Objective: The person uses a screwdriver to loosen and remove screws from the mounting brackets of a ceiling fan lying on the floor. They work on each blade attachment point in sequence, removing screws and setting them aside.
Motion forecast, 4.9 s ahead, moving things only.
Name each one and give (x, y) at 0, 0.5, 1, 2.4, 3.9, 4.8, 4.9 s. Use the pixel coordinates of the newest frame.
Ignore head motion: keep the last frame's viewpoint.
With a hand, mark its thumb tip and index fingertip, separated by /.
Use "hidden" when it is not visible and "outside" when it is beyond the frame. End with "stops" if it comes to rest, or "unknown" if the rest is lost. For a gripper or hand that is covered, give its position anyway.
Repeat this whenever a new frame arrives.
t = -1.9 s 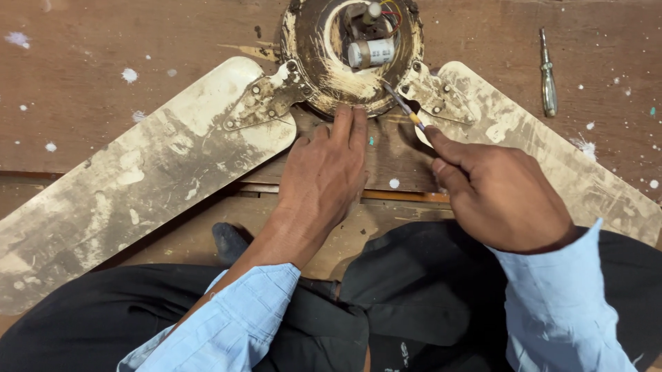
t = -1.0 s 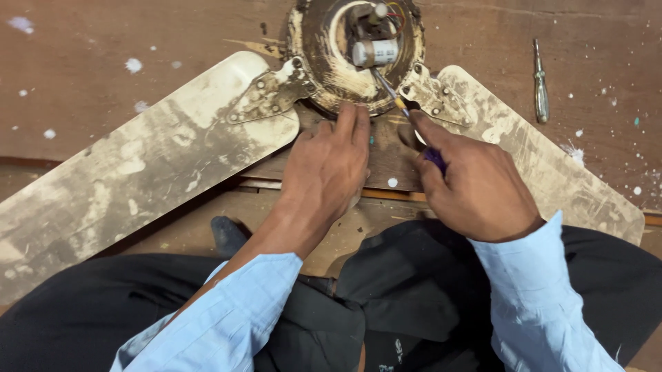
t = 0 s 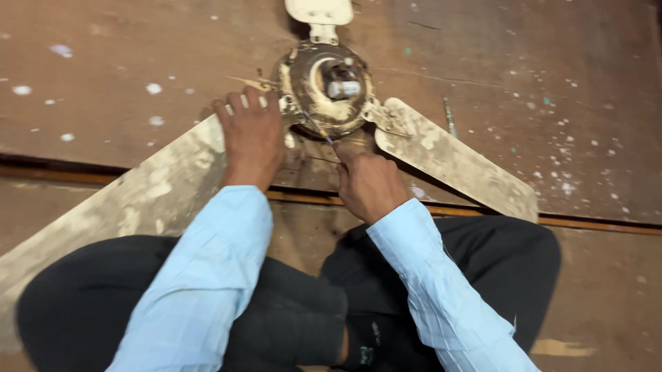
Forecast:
purple-handled screwdriver: (329, 139) (323, 118) (300, 91) (276, 171) (334, 107) (352, 102) (360, 94)
small clear tester screwdriver: (450, 119) (450, 119) (445, 93) (352, 113) (459, 91) hidden hidden
left hand: (273, 125)/(266, 90) (328, 108)/(341, 131) (300, 108)/(293, 73) (319, 146)/(325, 149) (316, 129)/(317, 122) (309, 99)/(316, 104) (335, 111)/(343, 116)
right hand: (342, 169)/(338, 149) (364, 151)/(364, 145) (446, 106)/(456, 103) (368, 116)/(365, 113) (462, 99)/(466, 88) (384, 111)/(380, 93) (395, 88)/(392, 78)

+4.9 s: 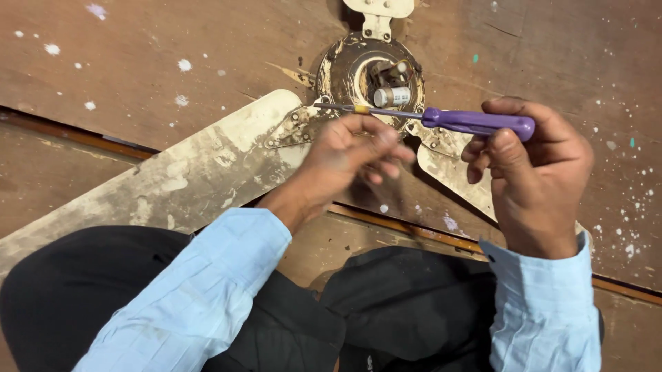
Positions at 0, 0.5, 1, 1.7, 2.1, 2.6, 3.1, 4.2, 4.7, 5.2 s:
purple-handled screwdriver: (434, 118) (492, 127) (481, 125) (468, 132) (462, 132) (439, 132) (441, 126) (453, 124) (461, 127) (470, 133)
left hand: (393, 128)/(398, 132) (365, 210)/(375, 201) (363, 208)/(362, 209) (361, 208)/(365, 202) (358, 209)/(362, 204) (362, 157)/(364, 143) (363, 156)/(357, 153) (358, 177)/(368, 154) (358, 178)/(364, 148) (361, 184)/(372, 130)
right hand: (488, 128)/(483, 108) (548, 113)/(543, 119) (523, 104)/(519, 115) (490, 128)/(504, 119) (480, 129)/(498, 122) (437, 129)/(475, 113) (445, 130)/(484, 84) (505, 128)/(504, 95) (494, 126)/(505, 117) (499, 122)/(512, 117)

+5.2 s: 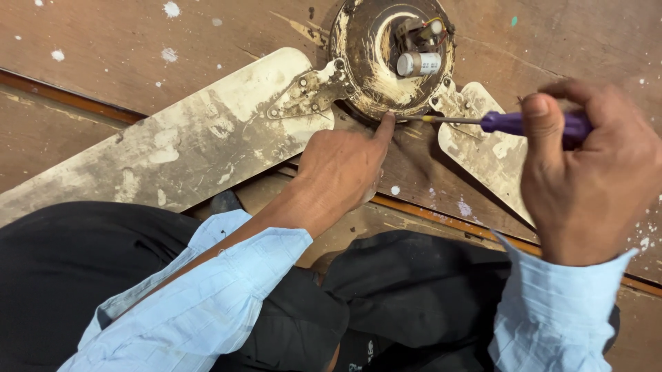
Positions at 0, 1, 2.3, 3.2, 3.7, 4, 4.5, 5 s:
purple-handled screwdriver: (496, 122) (480, 140) (520, 152) (417, 132) (411, 135) (421, 132) (577, 96) (546, 94)
left hand: (368, 170)/(383, 111) (359, 174)/(381, 115) (355, 173)/(382, 115) (370, 170)/(359, 167) (370, 170)/(362, 166) (374, 167)/(367, 158) (377, 170)/(371, 150) (379, 166)/(375, 149)
right hand: (534, 112)/(547, 107) (499, 161)/(494, 143) (514, 147)/(501, 137) (388, 117)/(407, 114) (395, 120)/(404, 111) (411, 118)/(412, 106) (540, 92)/(540, 82) (542, 93)/(542, 81)

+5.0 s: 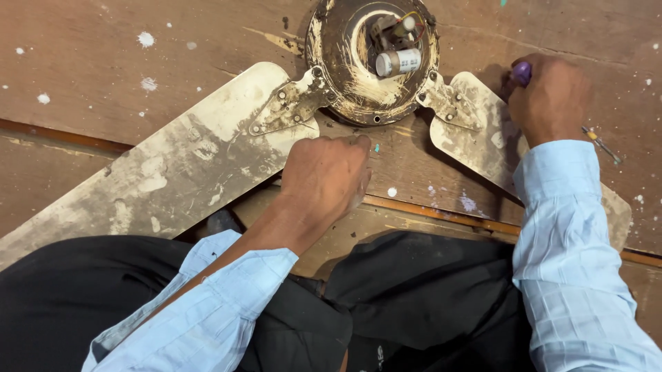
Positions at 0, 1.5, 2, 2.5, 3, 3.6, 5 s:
purple-handled screwdriver: (528, 76) (400, 50) (342, 75) (284, 113) (365, 105) (335, 98) (315, 96)
left hand: (361, 171)/(355, 153) (293, 117)/(287, 57) (303, 117)/(289, 54) (305, 119)/(287, 52) (300, 108)/(292, 46) (300, 118)/(290, 43) (331, 73)/(331, 90)
right hand: (523, 77)/(521, 64) outside/(461, 20) (407, 11)/(383, 52) (306, 74)/(353, 129) (409, 52)/(414, 64) (347, 88)/(400, 62) (338, 95)/(372, 69)

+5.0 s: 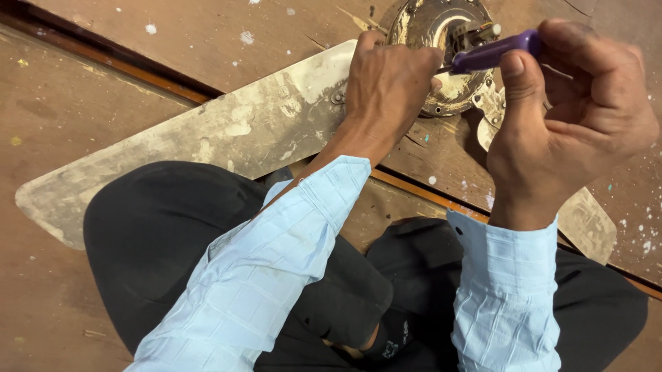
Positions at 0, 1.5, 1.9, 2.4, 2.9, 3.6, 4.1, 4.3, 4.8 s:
purple-handled screwdriver: (478, 59) (507, 101) (504, 104) (503, 96) (454, 51) (475, 78) (485, 106) (469, 107) (498, 127)
left hand: (422, 62)/(416, 77) (400, 130)/(399, 135) (402, 146)/(395, 147) (406, 143)/(400, 141) (399, 142)/(397, 143) (399, 134)/(398, 132) (381, 111)/(381, 114) (380, 105)/(379, 103) (386, 102)/(389, 75)
right hand: (511, 59)/(542, 43) (526, 115)/(531, 112) (523, 113)/(542, 106) (515, 93)/(540, 96) (458, 57)/(460, 18) (470, 78)/(507, 64) (487, 112)/(489, 91) (489, 94)/(516, 97) (505, 138)/(515, 122)

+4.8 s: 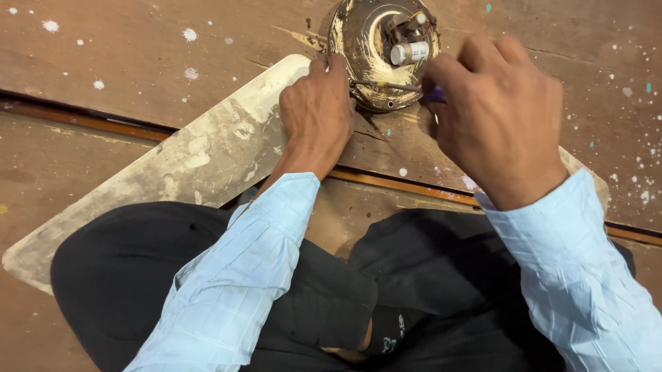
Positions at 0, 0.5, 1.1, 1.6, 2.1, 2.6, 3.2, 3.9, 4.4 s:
purple-handled screwdriver: (424, 92) (442, 116) (445, 109) (442, 106) (444, 104) (444, 104) (443, 103) (438, 104) (437, 105)
left hand: (334, 92)/(329, 65) (333, 82)/(344, 62) (332, 81)/(345, 71) (332, 75)/(337, 68) (336, 77)/(329, 75) (332, 75)/(322, 90) (333, 96)/(329, 59) (330, 77)/(343, 63) (348, 73)/(325, 82)
right hand: (434, 100)/(438, 83) (444, 121)/(459, 99) (448, 122)/(464, 102) (445, 120)/(461, 100) (443, 119)/(460, 101) (444, 118)/(459, 100) (443, 117)/(459, 98) (440, 119)/(456, 100) (439, 119)/(453, 99)

